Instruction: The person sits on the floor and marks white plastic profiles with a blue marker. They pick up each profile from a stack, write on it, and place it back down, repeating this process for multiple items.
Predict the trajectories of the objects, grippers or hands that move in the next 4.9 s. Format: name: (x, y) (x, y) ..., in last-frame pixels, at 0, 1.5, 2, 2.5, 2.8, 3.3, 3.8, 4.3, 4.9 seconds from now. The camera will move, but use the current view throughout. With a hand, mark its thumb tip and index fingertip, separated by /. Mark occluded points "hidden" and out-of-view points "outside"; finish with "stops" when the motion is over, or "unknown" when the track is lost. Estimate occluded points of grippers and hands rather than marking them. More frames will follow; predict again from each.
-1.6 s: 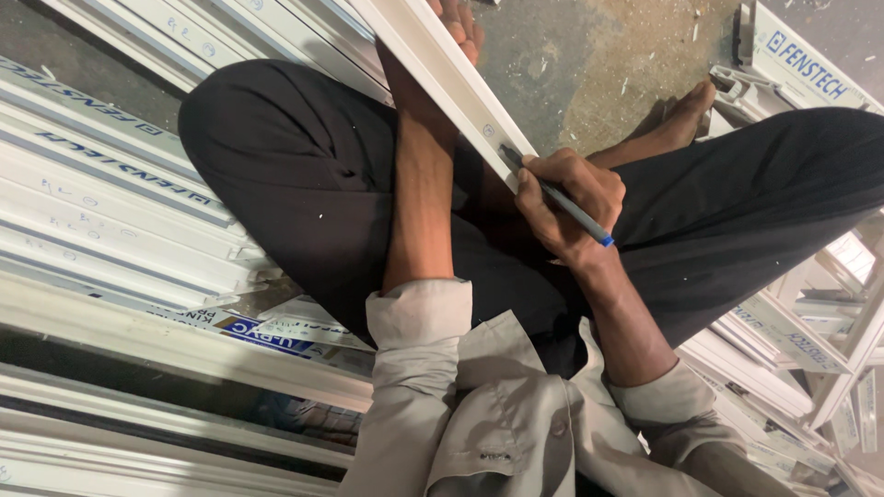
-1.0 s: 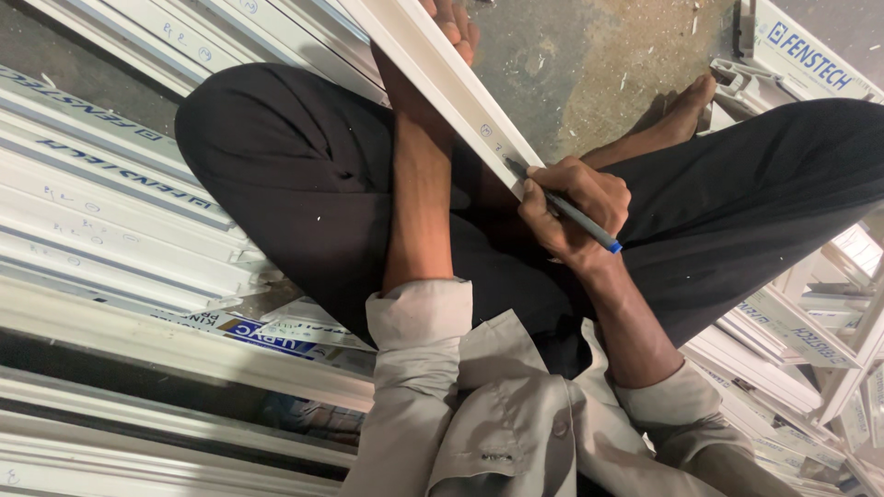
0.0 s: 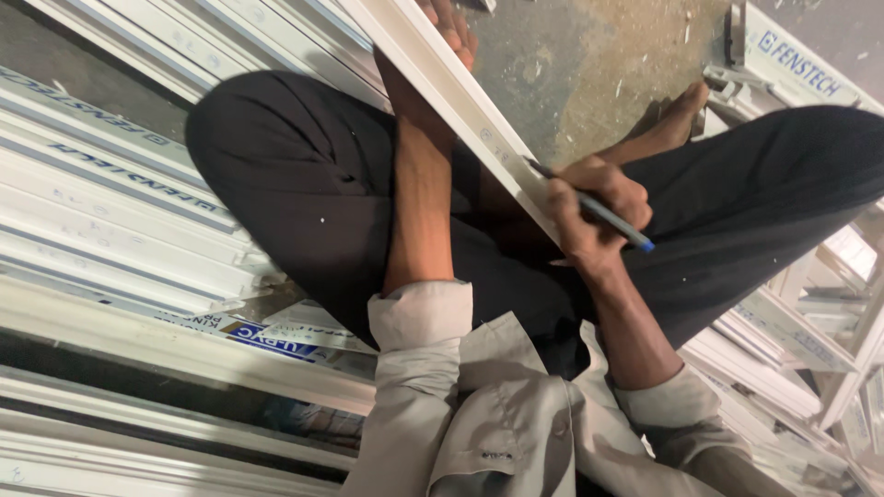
marker pen with blue end: (591, 206) hidden outside (615, 123) (709, 166) (576, 183) (575, 170) (566, 172) (577, 169)
white plastic profile: (456, 97) outside outside stops
white plastic profile: hidden hidden outside (452, 16) (496, 43) (473, 100) (465, 86) (466, 91) (471, 92)
left hand: (412, 22)/(435, 24) outside outside outside outside (331, 22)/(415, 2) (342, 14)/outside stops

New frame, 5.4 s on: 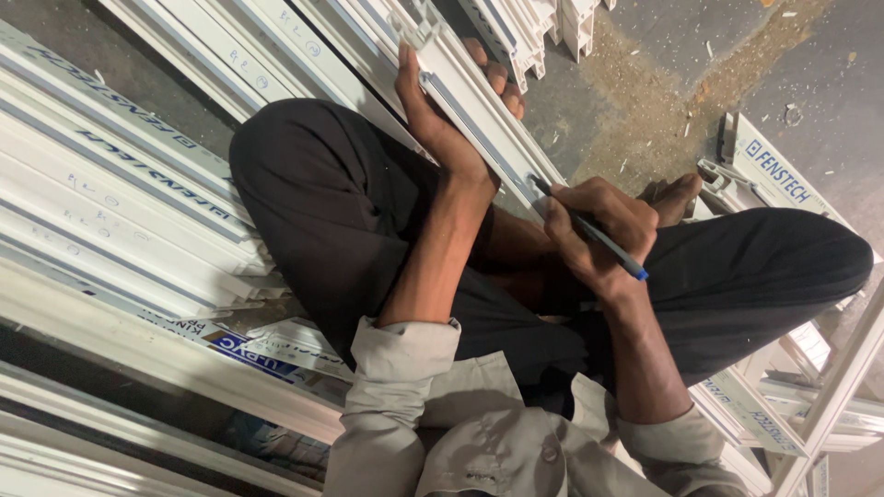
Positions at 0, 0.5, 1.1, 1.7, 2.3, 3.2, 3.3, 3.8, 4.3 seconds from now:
marker pen with blue end: (591, 229) (607, 245) (600, 246) (607, 236) (613, 247) (670, 242) (644, 238) (574, 241) (573, 239)
white plastic profile: (503, 145) (510, 150) (508, 153) (510, 149) (513, 152) (519, 164) (532, 153) (506, 160) (503, 152)
left hand: (400, 64)/(480, 62) (403, 59)/(484, 61) (398, 64)/(469, 59) (403, 58)/(483, 57) (404, 59)/(485, 58) (409, 49)/(499, 56) (425, 41)/(500, 41) (382, 47)/(469, 74) (391, 57)/(480, 87)
right hand: (553, 202)/(561, 197) (565, 216)/(573, 207) (558, 215)/(569, 210) (566, 213)/(573, 204) (568, 220)/(578, 219) (637, 191)/(629, 181) (635, 195)/(624, 172) (556, 216)/(565, 194) (543, 207)/(552, 209)

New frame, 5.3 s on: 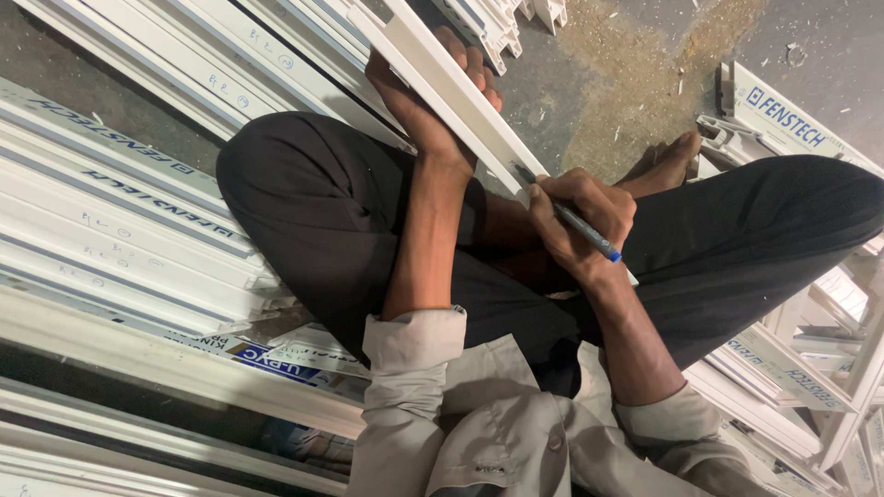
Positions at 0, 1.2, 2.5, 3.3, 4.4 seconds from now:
marker pen with blue end: (569, 215) (584, 223) (591, 226) (583, 229) (623, 237)
left hand: (366, 57)/(459, 68) (378, 36)/(462, 63) (377, 41)/(461, 66) (378, 40)/(455, 66) (373, 39)/(426, 24)
right hand: (536, 185)/(544, 189) (547, 193)/(554, 188) (559, 203)/(571, 191) (550, 202)/(558, 200) (585, 198)/(586, 187)

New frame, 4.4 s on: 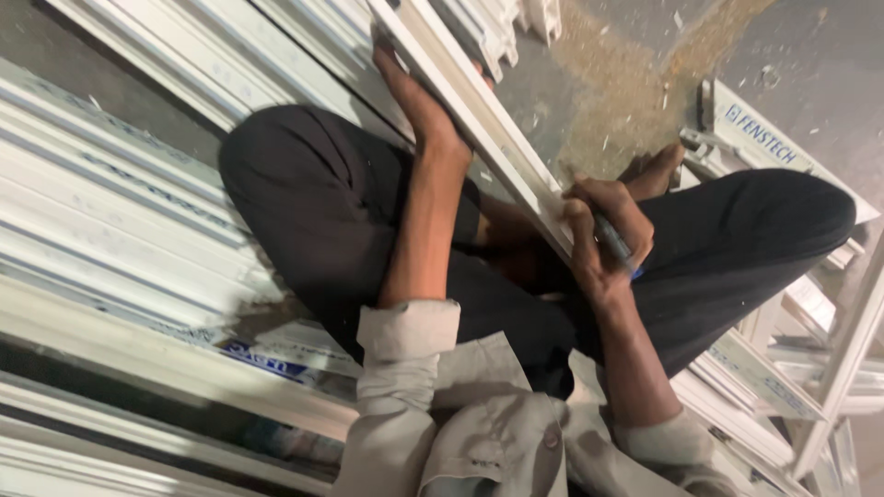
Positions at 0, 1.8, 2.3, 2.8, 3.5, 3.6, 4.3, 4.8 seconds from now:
marker pen with blue end: (610, 237) outside (695, 235) (579, 200) (731, 253) (708, 199) (638, 11) (517, 185)
white plastic profile: (490, 131) outside stops
white plastic profile: hidden outside (531, 110) (517, 141) (535, 106) (544, 100) outside (516, 143)
left hand: (376, 39)/(427, 29) outside (375, 24)/outside (418, 14)/outside (297, 88)/(364, 43) (302, 120)/(375, 69) unknown
right hand: (574, 200)/(576, 189) outside (643, 197)/(649, 161) (550, 187)/(557, 168) (763, 192)/(750, 162) (717, 126)/(712, 119) (591, 52)/outside (506, 191)/(501, 164)

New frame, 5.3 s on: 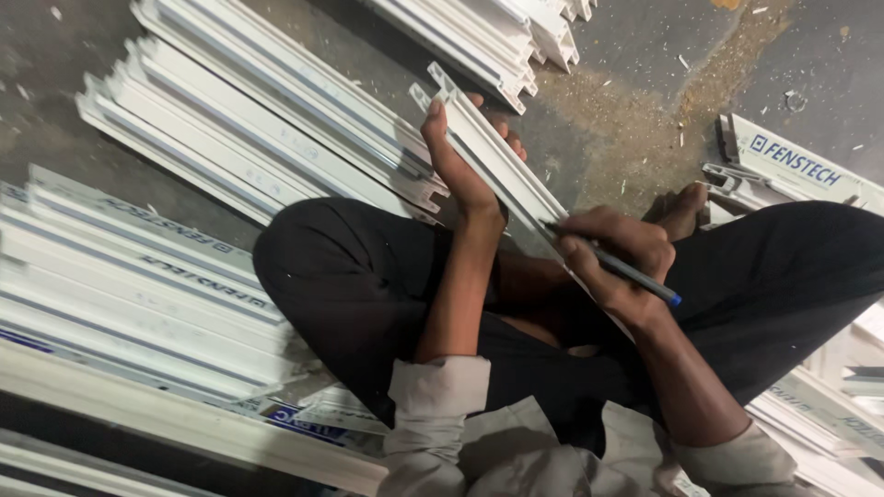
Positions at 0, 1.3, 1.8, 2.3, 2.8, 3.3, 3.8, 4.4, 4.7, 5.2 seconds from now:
marker pen with blue end: (613, 264) (601, 268) (602, 269) (599, 269) (618, 275) (615, 284) (617, 279) (627, 287) stops
left hand: (425, 115)/(476, 107) (427, 119)/(481, 107) (427, 120)/(481, 107) (427, 122)/(481, 107) (428, 121)/(480, 106) (426, 122)/(480, 107) (428, 121)/(481, 108) (427, 116)/(485, 107) (431, 121)/(491, 131) (434, 125)/(495, 130)
right hand: (564, 244)/(563, 223) (555, 242)/(561, 235) (554, 240)/(565, 236) (548, 245)/(558, 242) (571, 250)/(576, 240) (565, 250)/(572, 247) (567, 250)/(574, 243) (576, 258)/(583, 254) (575, 258)/(583, 254) (579, 254)/(584, 247)

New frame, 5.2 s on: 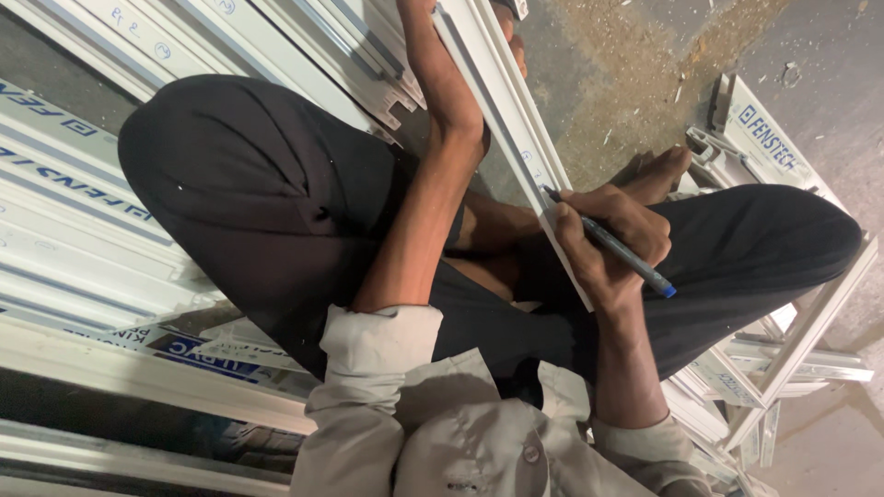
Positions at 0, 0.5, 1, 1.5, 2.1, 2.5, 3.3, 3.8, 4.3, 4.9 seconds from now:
marker pen with blue end: (609, 242) (665, 227) (622, 272) (564, 218) (559, 212) (553, 206) (561, 212) (564, 212) (582, 211) (582, 218)
white plastic profile: (518, 135) (521, 133) (525, 101) (474, 99) (476, 94) (474, 91) (479, 92) stops
left hand: (419, 1)/(494, 30) outside/(500, 22) outside outside/(476, 0) outside (382, 0)/outside (383, 0)/outside (390, 0)/outside (397, 7)/outside outside
right hand: (563, 202)/(569, 196) (639, 187)/(632, 169) (614, 213)/(613, 178) (528, 180)/(543, 169) (530, 174)/(542, 175) (525, 172)/(536, 175) (532, 175)/(542, 180) (538, 174)/(551, 180) (560, 182)/(578, 148) (546, 215)/(562, 168)

